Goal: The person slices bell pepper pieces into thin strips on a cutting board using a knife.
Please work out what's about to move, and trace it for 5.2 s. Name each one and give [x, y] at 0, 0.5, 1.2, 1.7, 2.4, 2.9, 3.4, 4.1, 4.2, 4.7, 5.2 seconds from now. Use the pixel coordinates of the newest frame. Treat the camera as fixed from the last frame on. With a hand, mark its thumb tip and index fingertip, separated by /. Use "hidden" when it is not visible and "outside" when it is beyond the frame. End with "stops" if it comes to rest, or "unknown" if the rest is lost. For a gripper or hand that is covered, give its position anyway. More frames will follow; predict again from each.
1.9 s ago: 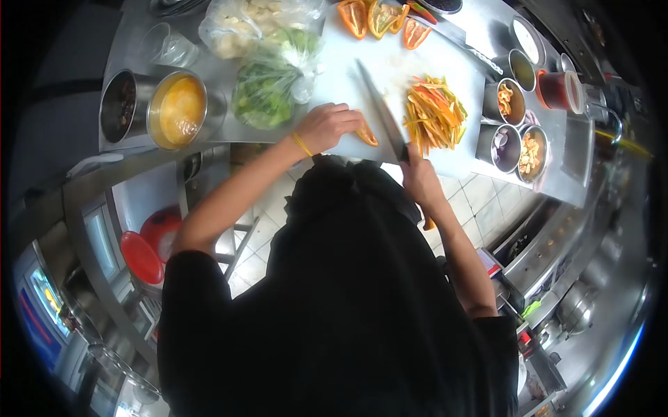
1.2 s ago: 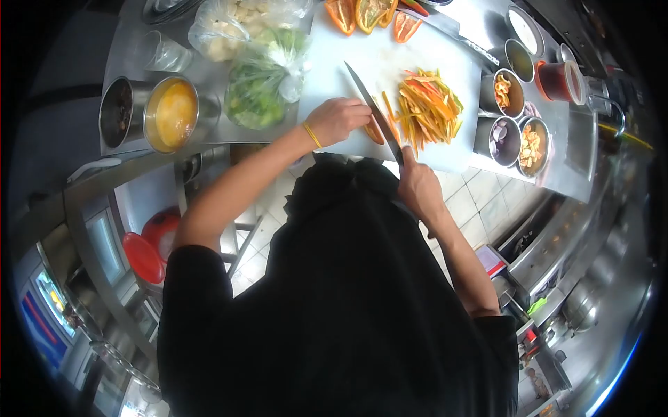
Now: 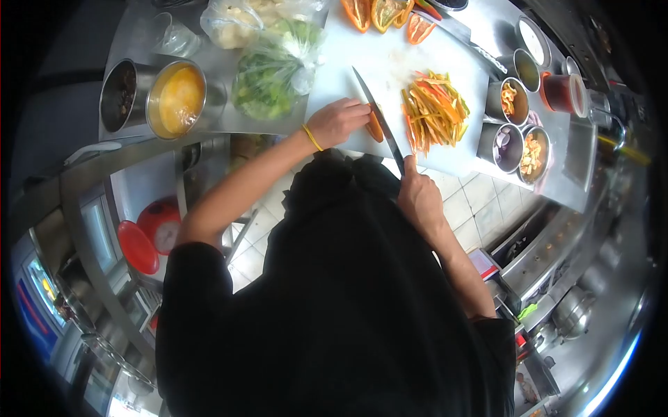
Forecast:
large kitchen knife with orange handle: [390, 140] [384, 125] [373, 116] [370, 113] [370, 124] [423, 122] [443, 122] [412, 156] [409, 155] [417, 141] [376, 139]
narrow orange bell pepper piece: [374, 126] [373, 127] [370, 126] [369, 123] [365, 122] [410, 132] hidden hidden hidden hidden hidden
short red-orange bell pepper piece: [420, 28] [420, 28] [420, 28] [420, 28] [420, 28] [420, 28] [420, 28] [425, 27] [420, 25] [353, 109] [361, 110]
left hand: [353, 123]/[367, 118] [355, 121]/[368, 116] [354, 121]/[360, 117] [351, 121]/[360, 118] [349, 119]/[359, 114] [400, 126]/[405, 126] [443, 137]/[449, 126] [428, 40]/[422, 33] [425, 35]/[422, 28] [340, 109]/[352, 106] [341, 108]/[355, 108]
right hand: [409, 184]/[410, 168] [404, 165]/[404, 150] [394, 158]/[393, 145] [388, 151]/[389, 138] [380, 162]/[385, 148] [425, 156]/[433, 144] [449, 168]/[460, 151] [434, 190]/[432, 174] [432, 187]/[429, 174] [429, 177]/[431, 169] [392, 182]/[396, 168]

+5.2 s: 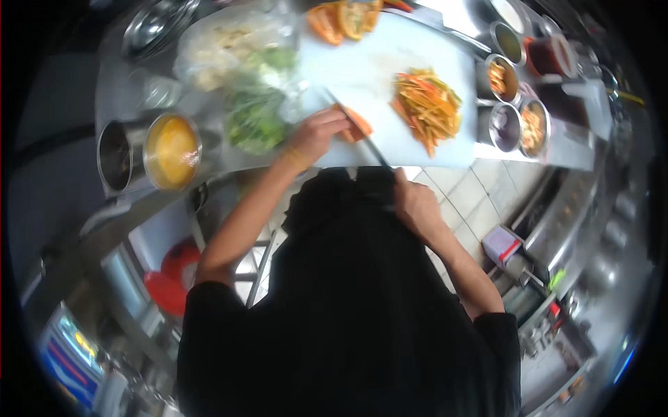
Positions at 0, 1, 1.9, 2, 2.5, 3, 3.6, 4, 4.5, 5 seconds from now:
large kitchen knife with orange handle: [374, 150] [408, 149] [443, 140] [418, 147] [412, 150] [392, 141] [396, 162] [385, 143] [387, 149] [375, 157]
short red-orange bell pepper piece: [353, 125] [357, 105] [367, 106] [362, 107] [359, 104] [360, 97] [338, 131] [336, 126] [336, 120] [331, 124]
left hand: [333, 128]/[347, 125] [343, 112]/[345, 105] [360, 102]/[368, 96] [348, 115]/[355, 110] [340, 112]/[349, 107] [340, 108]/[346, 99] [323, 142]/[330, 134] [327, 140]/[329, 132] [324, 135]/[328, 128] [319, 137]/[322, 132]
right hand: [397, 189]/[399, 175] [429, 191]/[429, 178] [460, 188]/[464, 176] [442, 188]/[444, 175] [442, 193]/[437, 176] [418, 178]/[416, 163] [426, 198]/[428, 188] [419, 179]/[417, 168] [421, 182]/[417, 170] [409, 186]/[405, 175]

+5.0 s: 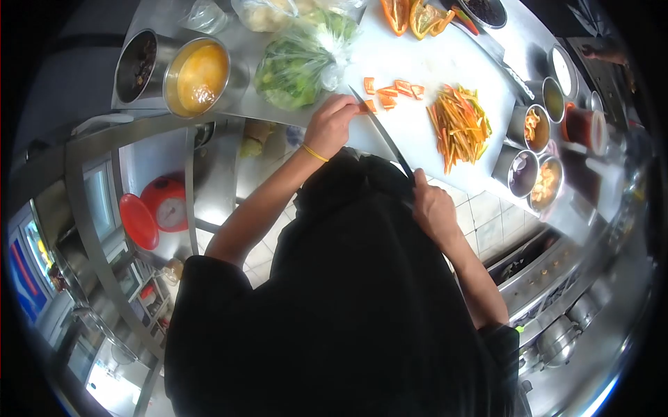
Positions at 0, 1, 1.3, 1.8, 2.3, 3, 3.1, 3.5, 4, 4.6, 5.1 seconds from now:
large kitchen knife with orange handle: [396, 152] [484, 175] [492, 187] [531, 188] [501, 199] [506, 190] [509, 191] [508, 200] [511, 187] [467, 164] [442, 153]
long orange bell pepper wedge: [395, 15] [395, 15] [395, 15] [395, 15] [395, 15] [395, 15] [395, 15] [395, 15] [395, 15] [395, 15] [400, 63]
left hand: [351, 113]/[356, 109] [425, 109]/[437, 95] [423, 90]/[424, 88] [387, 34]/[386, 38] [550, 133]/[547, 128] [405, 87]/[405, 72] [405, 84]/[404, 72] [412, 82]/[409, 75] [554, 164]/[558, 148] [476, 112]/[481, 105] [384, 62]/[397, 60]
right hand: [419, 192]/[419, 181] [473, 217]/[476, 211] [477, 226]/[480, 222] [522, 224]/[523, 216] [503, 230]/[508, 221] [510, 227]/[514, 213] [512, 227]/[516, 214] [508, 235]/[513, 226] [508, 225]/[514, 213] [471, 203]/[479, 183] [433, 201]/[438, 195]

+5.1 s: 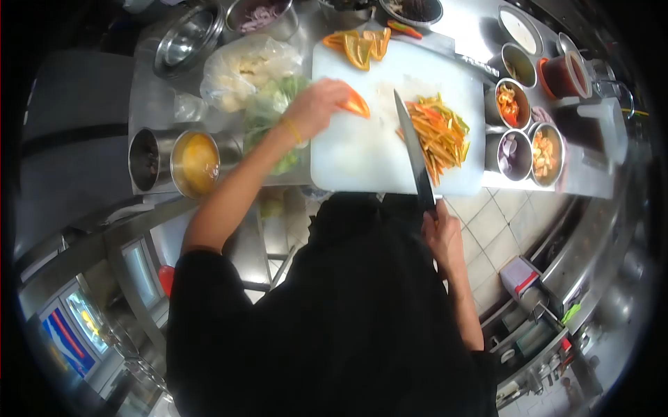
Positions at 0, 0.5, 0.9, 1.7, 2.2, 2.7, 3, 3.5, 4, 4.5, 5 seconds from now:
large kitchen knife with orange handle: [420, 169] [400, 167] [404, 178] [404, 178] [396, 165] [393, 161] [398, 168] [387, 151] [386, 150] [385, 155] [381, 149]
long orange bell pepper wedge: [352, 102] [383, 164] [385, 168] [386, 168] [384, 168] [384, 169] [385, 169] [382, 169] stops
left hand: [337, 107]/[346, 101] [362, 162]/[376, 162] [364, 163]/[381, 162] [365, 166]/[379, 165] [364, 163]/[377, 163] [363, 167]/[376, 167] [365, 164]/[375, 163] stops
right hand: [425, 217]/[428, 210] [425, 206]/[424, 197] [423, 216]/[423, 205] [427, 226]/[427, 204] [423, 208]/[422, 193] [417, 196]/[416, 185] [420, 209]/[419, 193] [403, 189]/[406, 179] [403, 181]/[408, 168] [404, 191]/[406, 181] [402, 184]/[404, 173]

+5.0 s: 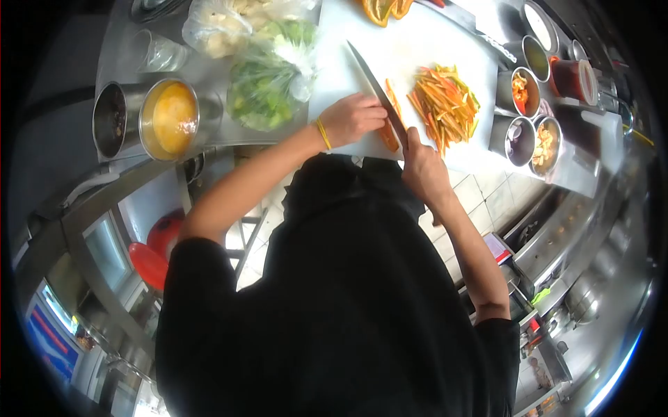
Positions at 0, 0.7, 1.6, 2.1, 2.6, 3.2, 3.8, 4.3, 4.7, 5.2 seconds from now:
large kitchen knife with orange handle: [391, 113] [386, 114] [403, 130] [397, 132] [388, 113] [461, 122] [424, 152] [440, 138] [413, 122] [411, 130]
yellow-green bell pepper wedge: [377, 10] [377, 10] [377, 10] [377, 10] [377, 10] [377, 10] outside [365, 75] [392, 129] [397, 130]
left hand: [369, 125]/[379, 124] [364, 124]/[376, 120] [376, 125]/[383, 121] [374, 125]/[383, 122] [375, 126]/[383, 124] [438, 135]/[448, 128] [415, 29]/[404, 24] [353, 76]/[367, 71] [371, 127]/[388, 126] [379, 125]/[390, 125]
right hand: [410, 153]/[414, 141] [399, 156]/[406, 141] [416, 176]/[421, 161] [408, 181]/[412, 167] [399, 158]/[404, 144] [466, 169]/[479, 147] [443, 180]/[442, 167] [455, 179]/[456, 166] [434, 165]/[435, 147] [431, 178]/[432, 161]

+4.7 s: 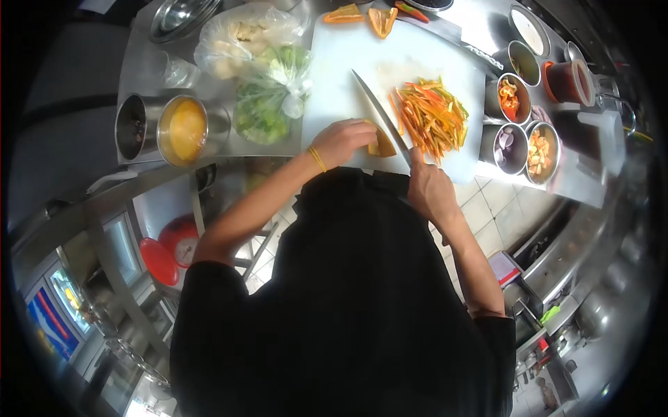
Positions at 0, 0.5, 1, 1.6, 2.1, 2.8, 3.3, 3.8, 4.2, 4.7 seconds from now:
large kitchen knife with orange handle: [395, 133] [393, 141] [384, 132] [388, 143] [380, 127] [377, 131] [381, 140] [374, 137] [370, 130] [370, 128]
left hand: [356, 140]/[372, 138] [363, 137]/[374, 137] [364, 141]/[370, 140] [360, 138]/[366, 138] [358, 138]/[367, 139] [354, 136]/[361, 138] [358, 138]/[358, 139] [350, 139]/[360, 137] stops
right hand: [416, 174]/[417, 156] [413, 186]/[414, 169] [399, 174]/[400, 160] [402, 186]/[404, 169] [394, 169]/[396, 153] [389, 175]/[393, 159] [390, 177]/[395, 162] [384, 181]/[387, 166] [378, 177]/[382, 158] [382, 166]/[387, 150]

